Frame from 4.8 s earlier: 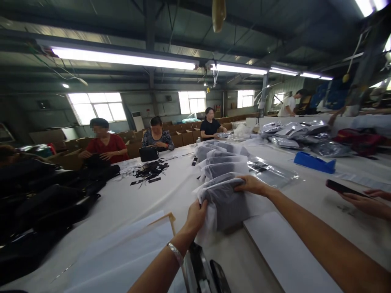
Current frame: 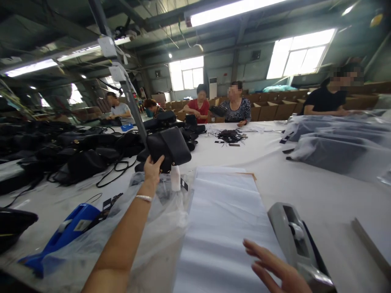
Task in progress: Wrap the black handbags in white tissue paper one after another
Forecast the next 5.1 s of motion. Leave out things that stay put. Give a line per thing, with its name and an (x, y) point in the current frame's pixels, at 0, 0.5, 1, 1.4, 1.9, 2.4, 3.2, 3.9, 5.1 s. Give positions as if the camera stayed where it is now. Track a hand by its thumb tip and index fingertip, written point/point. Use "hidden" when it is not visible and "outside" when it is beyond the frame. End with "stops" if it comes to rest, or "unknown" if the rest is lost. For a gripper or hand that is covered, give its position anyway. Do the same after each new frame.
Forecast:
black handbag with tag: (169, 148) (240, 258) (248, 259) (227, 255) (228, 257) (227, 255) (230, 262) (231, 267) (237, 261)
white tissue paper sheet: (223, 228) (223, 228) (223, 228) (223, 228) (222, 193) (220, 197) (230, 216) (234, 221) (240, 238)
left hand: (163, 155)/(157, 152) outside (192, 280)/(205, 239) (172, 262)/(183, 244) (205, 232)/(209, 222) (201, 221)/(207, 213) (210, 225)/(214, 226) (231, 240)/(233, 240) (238, 270)/(253, 228)
right hand: (254, 265)/(244, 240) (270, 252)/(253, 247) (273, 265)/(264, 256) (256, 263)/(250, 244) (242, 216)/(240, 213) (236, 199)/(235, 201) (256, 242)/(243, 223) (259, 268)/(247, 259) (265, 266)/(253, 262)

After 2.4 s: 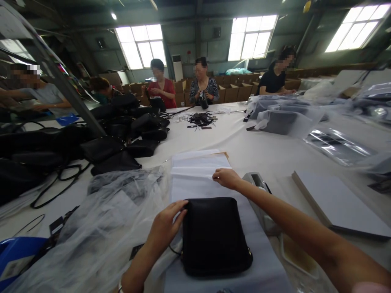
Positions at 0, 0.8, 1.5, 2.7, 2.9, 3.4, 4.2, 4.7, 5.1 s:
black handbag with tag: (214, 234) (217, 241) (219, 244) (224, 239) (219, 240) (215, 242) (209, 214) (211, 217) (209, 218)
white tissue paper sheet: (200, 181) (212, 198) (216, 201) (223, 215) (216, 213) (217, 205) (210, 202) (215, 205) (215, 211)
left hand: (185, 211)/(189, 202) (195, 213)/(198, 213) (216, 220)/(217, 219) (226, 248)/(235, 205) (213, 257)/(225, 230) (208, 224)/(217, 213) (210, 227)/(218, 215) (213, 234)/(218, 223) (218, 250)/(220, 229)
right hand: (215, 179)/(214, 181) (237, 214)/(225, 201) (241, 235)/(231, 232) (246, 232)/(236, 232) (252, 231)/(237, 221) (234, 264)/(217, 248) (226, 236)/(218, 224) (234, 250)/(226, 243) outside/(233, 279)

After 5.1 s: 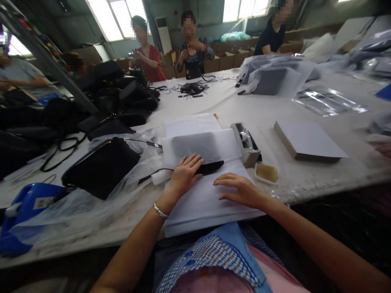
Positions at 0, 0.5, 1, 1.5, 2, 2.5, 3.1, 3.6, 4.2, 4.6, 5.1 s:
strip of clear tape: hidden hidden hidden hidden hidden hidden hidden hidden hidden (254, 158) (263, 155)
left hand: (203, 174)/(204, 160) (202, 174)/(204, 160) (204, 166)/(204, 156) (197, 161)/(198, 161) (182, 164)/(188, 160) (185, 154)/(186, 151) (183, 148)/(188, 142) (199, 164)/(202, 152) stops
right hand: (219, 197)/(213, 185) (218, 198)/(218, 200) (214, 168)/(214, 170) (208, 165)/(206, 151) (218, 156)/(210, 153) (209, 148)/(208, 145) (208, 149)/(208, 143) (234, 134)/(231, 129) (254, 140)/(253, 143) (258, 156)/(256, 159) (273, 157)/(264, 157)

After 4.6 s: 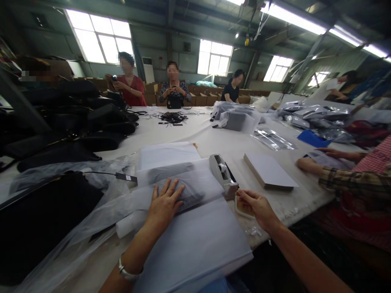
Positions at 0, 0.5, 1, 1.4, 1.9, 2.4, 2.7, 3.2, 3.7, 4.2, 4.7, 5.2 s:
black handbag with tag: (176, 185) (176, 186) (176, 187) (176, 185) (175, 187) (174, 189) (173, 188) (172, 188) (162, 193) (154, 193) (161, 190) (173, 168)
white tissue paper sheet: (180, 185) (179, 186) (178, 186) (178, 184) (178, 187) (178, 189) (176, 188) (175, 187) (163, 195) (155, 194) (162, 191) (175, 166)
strip of clear tape: (236, 194) (243, 191) (193, 176) (189, 175) (191, 176) (191, 176) (191, 176) hidden hidden hidden hidden hidden
strip of clear tape: hidden hidden hidden hidden hidden (234, 179) (236, 197) (238, 186) (171, 185) (153, 184) (161, 181) hidden
right hand: (239, 192)/(236, 194) (251, 192)/(243, 191) (195, 176)/(197, 176) (192, 170)/(193, 163) (228, 174)/(229, 180) (240, 183)/(236, 184) (237, 193)/(236, 198) (250, 187)/(238, 187) (174, 188)/(179, 186) (159, 187)/(162, 178) (178, 172)/(178, 167) (188, 184)/(176, 170)

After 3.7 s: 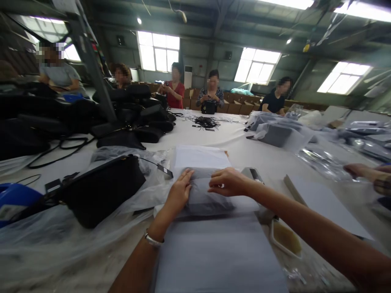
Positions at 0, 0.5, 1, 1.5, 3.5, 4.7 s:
black handbag with tag: (208, 193) (208, 195) (208, 192) (203, 180) (288, 158) (288, 158)
white tissue paper sheet: (209, 195) (209, 196) (209, 193) (205, 179) (285, 155) (285, 155)
black handbag with tag: (103, 190) (103, 190) (103, 190) (103, 190) (113, 189) (194, 179)
strip of clear tape: (210, 187) (189, 181) (196, 181) hidden hidden hidden
left hand: (190, 185)/(194, 171) (188, 185)/(190, 169) (191, 183)/(194, 171) (197, 176)/(193, 162) (109, 193)/(104, 177) (200, 198)/(198, 188)
right hand: (210, 190)/(215, 190) (193, 186)/(196, 178) (213, 176)/(213, 171) (222, 191)/(212, 174) (246, 185)/(239, 176) (230, 229)/(220, 205)

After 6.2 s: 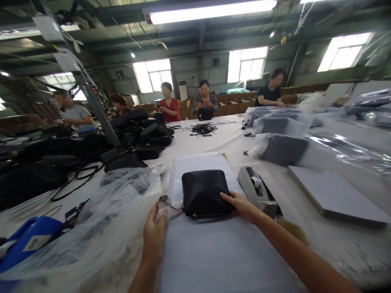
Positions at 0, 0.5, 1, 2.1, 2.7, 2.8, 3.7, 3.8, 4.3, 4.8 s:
white tissue paper sheet: (211, 240) (211, 240) (211, 240) (211, 240) (196, 162) (196, 161) (207, 178) (207, 181) (206, 180) (204, 184)
left hand: (166, 208)/(160, 200) (209, 207)/(206, 191) (209, 213)/(207, 193) (201, 213)/(204, 193) (200, 214)/(205, 193) (200, 215)/(205, 193) (194, 185)/(198, 186) (197, 191)/(199, 193) (203, 198)/(203, 187) (204, 212)/(201, 194)
right hand: (220, 191)/(217, 193) (233, 199)/(233, 187) (283, 247)/(283, 231) (211, 161)/(211, 157) (212, 158)/(211, 159) (212, 157)/(211, 157) (226, 183)/(218, 169) (224, 187)/(210, 176) (221, 197)/(209, 193) (240, 267)/(230, 243)

